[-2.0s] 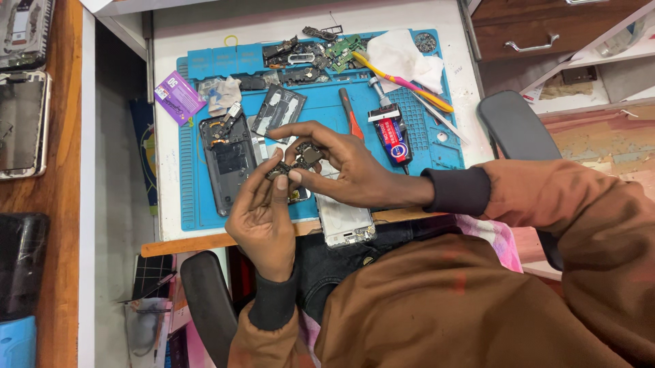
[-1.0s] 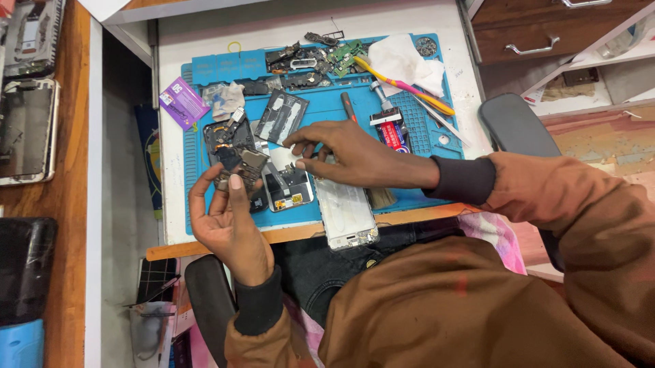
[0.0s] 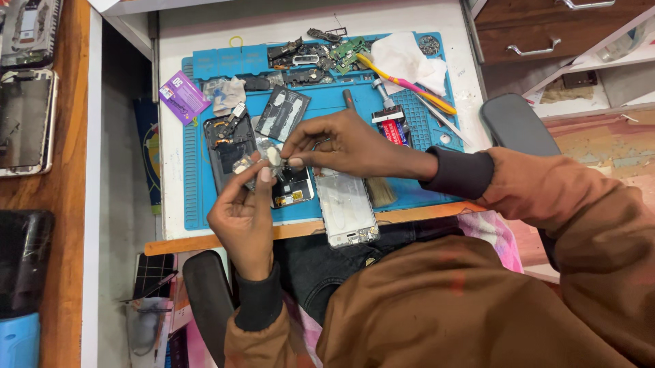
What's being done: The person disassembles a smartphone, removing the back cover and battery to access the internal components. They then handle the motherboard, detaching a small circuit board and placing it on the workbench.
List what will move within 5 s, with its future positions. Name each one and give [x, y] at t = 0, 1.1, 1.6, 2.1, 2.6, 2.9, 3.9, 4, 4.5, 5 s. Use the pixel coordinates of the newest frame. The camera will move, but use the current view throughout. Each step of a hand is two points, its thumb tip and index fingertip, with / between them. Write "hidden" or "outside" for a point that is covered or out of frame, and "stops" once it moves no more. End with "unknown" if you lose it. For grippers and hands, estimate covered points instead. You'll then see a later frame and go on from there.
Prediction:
smartphone motherboard: [260, 164] [268, 165] [272, 163] [269, 164] [281, 167] [285, 171] [293, 166] [293, 165] [295, 165] [299, 163]
left hand: [266, 175]/[264, 165] [277, 176]/[277, 171] [282, 176]/[279, 170] [281, 177]/[278, 172] [264, 171]/[258, 153] [277, 173]/[269, 151] [293, 177]/[282, 159] stops
right hand: [296, 164]/[285, 154] [298, 164]/[279, 160] [296, 168]/[282, 166] [299, 183]/[283, 157] [305, 153]/[293, 140] [300, 161]/[287, 139] [299, 167]/[284, 148] [298, 166]/[281, 146] [298, 165]/[275, 147] [299, 168]/[274, 133]

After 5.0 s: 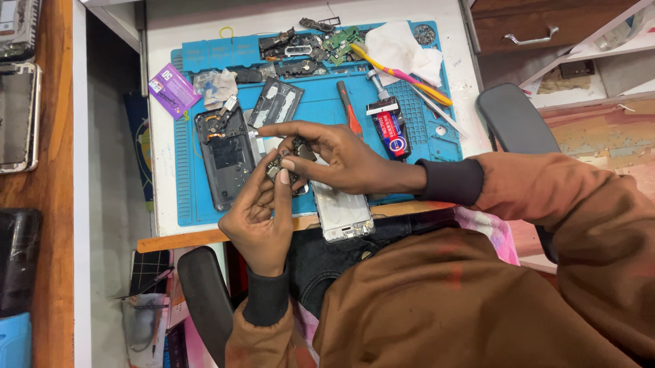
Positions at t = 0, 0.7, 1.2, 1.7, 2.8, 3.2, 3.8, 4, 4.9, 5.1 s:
smartphone motherboard: [288, 160] [285, 158] [290, 160] [289, 158] [298, 164] [288, 162] [285, 158] [265, 160] [149, 187] [164, 186]
left hand: [283, 174]/[268, 151] [280, 175]/[264, 152] [287, 174]/[268, 148] [285, 176]/[266, 150] [280, 174]/[273, 167] [268, 174]/[263, 170] [270, 177]/[267, 172] [240, 178]/[238, 174] [145, 201]/[134, 200] [158, 195]/[146, 192]
right hand: [287, 166]/[260, 130] [286, 163]/[259, 130] [285, 161]/[260, 130] [280, 161]/[263, 140] [294, 181]/[290, 166] [284, 183]/[278, 168] [285, 177]/[277, 165] [283, 177]/[266, 157] [235, 171]/[228, 169] [235, 151]/[221, 150]

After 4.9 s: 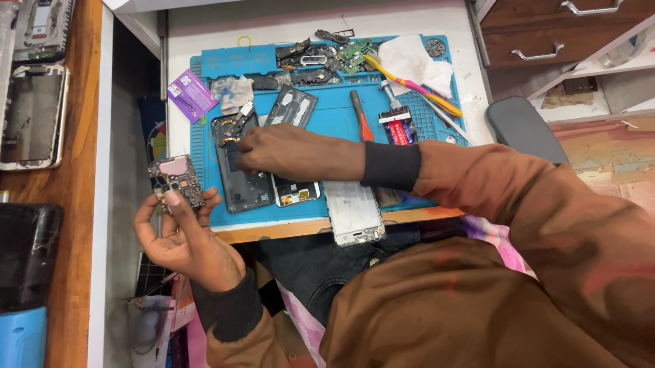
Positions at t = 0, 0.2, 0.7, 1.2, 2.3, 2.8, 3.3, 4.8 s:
smartphone motherboard: [176, 182] [190, 181] [260, 174] [293, 173] [298, 180] [297, 181] [295, 183] [320, 200]
left hand: [173, 194]/[161, 194] [186, 190]/[173, 187] [260, 184]/[241, 167] [288, 195]/[289, 192] [299, 195]/[299, 192] [298, 196]/[297, 193] [295, 196]/[295, 194] [312, 207]/[317, 207]
right hand: [256, 169]/[249, 167] [258, 150]/[245, 148] [305, 153]/[296, 150] [321, 149]/[308, 146] [320, 185]/[306, 160] [318, 189]/[305, 177] [320, 192]/[306, 182] [335, 199]/[328, 190]

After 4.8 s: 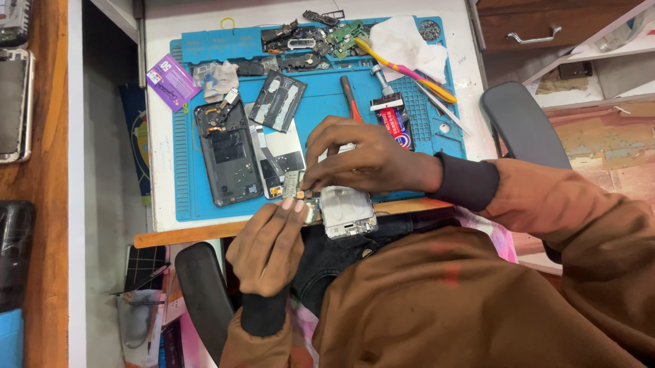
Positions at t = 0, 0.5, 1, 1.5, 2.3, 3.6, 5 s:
smartphone motherboard: [300, 194] [296, 189] [298, 191] [299, 193] [302, 194] [180, 179] [237, 169]
left hand: [291, 201]/[296, 202] [289, 205]/[299, 203] [291, 203]/[298, 201] [289, 205]/[296, 200] [290, 198]/[295, 201] [173, 188]/[162, 176] [232, 185]/[214, 155]
right hand: [315, 193]/[307, 184] [315, 191]/[307, 182] [314, 192]/[311, 180] [312, 192]/[305, 178] [318, 191]/[307, 177] [254, 161]/[243, 150] [265, 161]/[254, 145]

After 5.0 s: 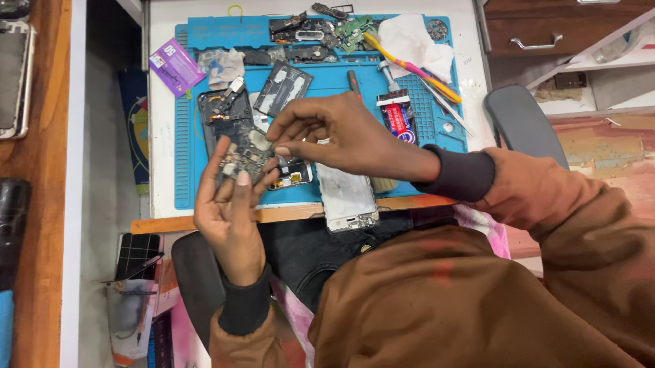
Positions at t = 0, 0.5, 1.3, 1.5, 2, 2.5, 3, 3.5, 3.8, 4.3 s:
smartphone motherboard: [249, 156] [271, 161] [270, 163] [271, 162] [275, 160] [274, 158] [273, 159] [301, 136] [317, 109] [320, 112]
left hand: [243, 172]/[225, 141] [272, 173]/[255, 140] [284, 176]/[257, 144] [282, 175]/[256, 143] [283, 174]/[259, 143] [279, 171]/[259, 143] [281, 172]/[262, 145] [309, 148]/[293, 125] [325, 122]/[312, 98] [328, 125]/[317, 99]
right hand: [279, 149]/[269, 132] [291, 162]/[281, 134] [291, 166]/[283, 134] [290, 168]/[283, 137] [289, 163]/[280, 136] [292, 164]/[282, 137] [292, 163]/[278, 136] [317, 142]/[308, 118] [335, 116]/[324, 97] [337, 120]/[328, 102]

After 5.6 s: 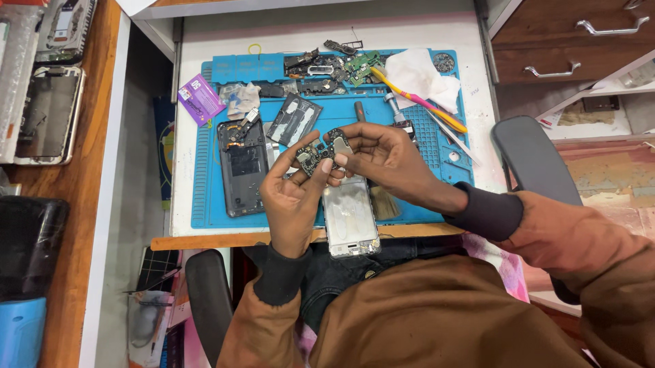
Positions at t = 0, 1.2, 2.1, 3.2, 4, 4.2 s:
smartphone motherboard: [323, 152] [325, 153] [334, 153] [307, 149] [314, 156] [315, 156]
left hand: [330, 163]/[318, 133] [332, 161]/[324, 135] [338, 161]/[328, 138] [316, 158]/[307, 132] [322, 167]/[314, 141] [324, 168]/[316, 141]
right hand: [344, 161]/[331, 143] [339, 158]/[330, 140] [574, 175]/[622, 69] [356, 152]/[349, 78] [332, 159]/[326, 150] [331, 158]/[325, 144]

